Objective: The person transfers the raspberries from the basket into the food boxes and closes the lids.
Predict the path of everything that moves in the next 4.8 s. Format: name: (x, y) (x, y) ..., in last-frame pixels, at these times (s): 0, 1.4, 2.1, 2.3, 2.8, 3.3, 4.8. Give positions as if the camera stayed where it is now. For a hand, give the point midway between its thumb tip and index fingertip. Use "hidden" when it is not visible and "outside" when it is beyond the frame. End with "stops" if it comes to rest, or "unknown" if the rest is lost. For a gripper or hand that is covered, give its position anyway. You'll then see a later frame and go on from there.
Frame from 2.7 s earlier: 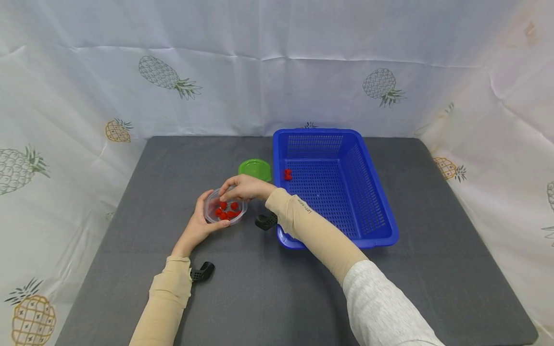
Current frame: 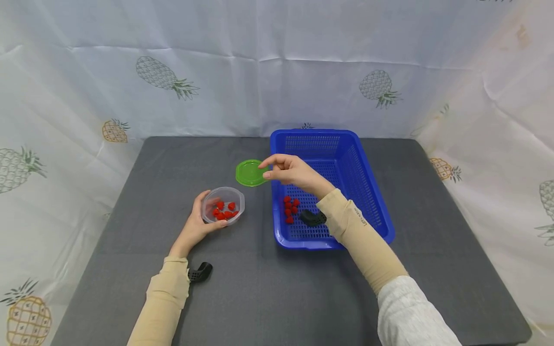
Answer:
red raspberry: (287, 200) (287, 200) (287, 200) (287, 200) (288, 199) (289, 199) (290, 169)
right hand: (262, 172) (284, 183) (288, 194) (288, 196) (290, 201) (289, 201) (293, 171)

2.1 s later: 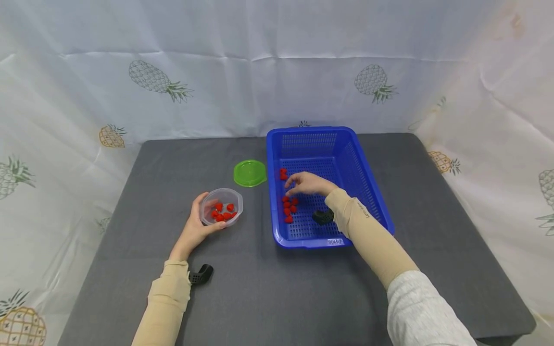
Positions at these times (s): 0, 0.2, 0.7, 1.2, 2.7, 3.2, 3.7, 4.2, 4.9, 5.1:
red raspberry: (286, 199) (286, 199) (285, 199) (286, 198) (285, 168) (272, 168) (241, 174) (223, 186) (221, 191) (217, 194)
right hand: (286, 193) (285, 196) (288, 200) (287, 201) (288, 170) (275, 169) (243, 175) (224, 188) (220, 193) (218, 195)

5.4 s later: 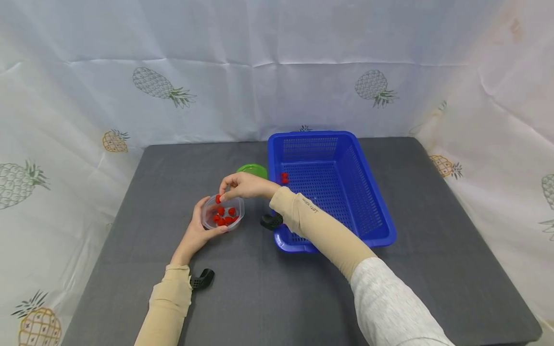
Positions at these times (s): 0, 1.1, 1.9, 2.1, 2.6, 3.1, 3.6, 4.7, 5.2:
red raspberry: (218, 199) (219, 211) (221, 214) hidden hidden hidden hidden hidden hidden
right hand: (218, 200) (215, 209) (209, 204) (208, 195) (236, 167) (272, 164) (284, 166) (287, 185) (284, 185)

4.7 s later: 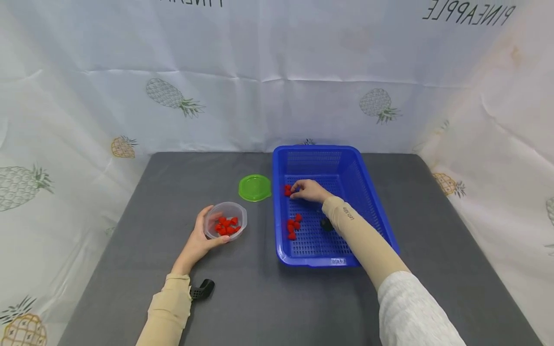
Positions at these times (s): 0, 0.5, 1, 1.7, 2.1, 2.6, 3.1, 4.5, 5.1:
red raspberry: (287, 193) (287, 193) (289, 190) (286, 177) (278, 175) (264, 167) (237, 175) (214, 198) (215, 210)
right hand: (291, 196) (288, 196) (289, 190) (287, 180) (279, 176) (265, 169) (237, 178) (211, 200) (213, 215)

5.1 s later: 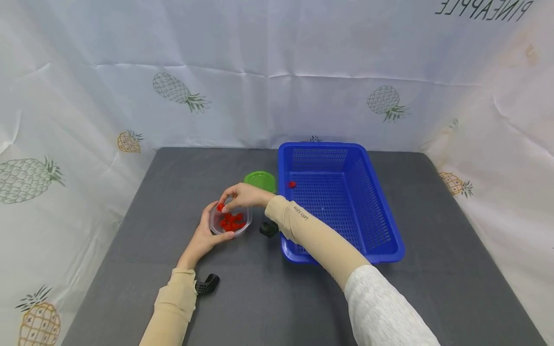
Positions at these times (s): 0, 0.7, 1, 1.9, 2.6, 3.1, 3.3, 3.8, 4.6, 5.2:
right hand: (219, 211) (220, 211) (218, 207) (237, 175) (285, 168) (298, 186) (298, 197) (300, 206) (304, 214) (305, 216)

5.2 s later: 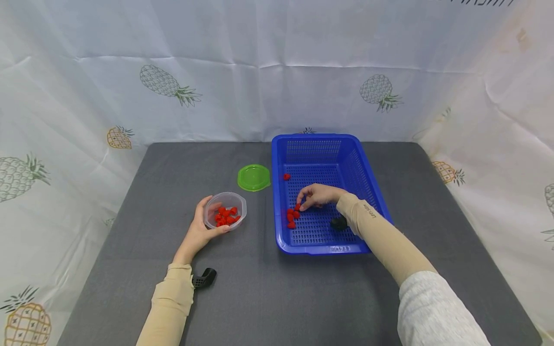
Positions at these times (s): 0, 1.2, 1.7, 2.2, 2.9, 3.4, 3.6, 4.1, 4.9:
red raspberry: (298, 207) (296, 183) (293, 169) (277, 162) (250, 163) (230, 171) (225, 173) (215, 178) (210, 200)
right hand: (300, 209) (299, 183) (296, 169) (280, 162) (252, 163) (232, 170) (226, 172) (216, 179) (209, 203)

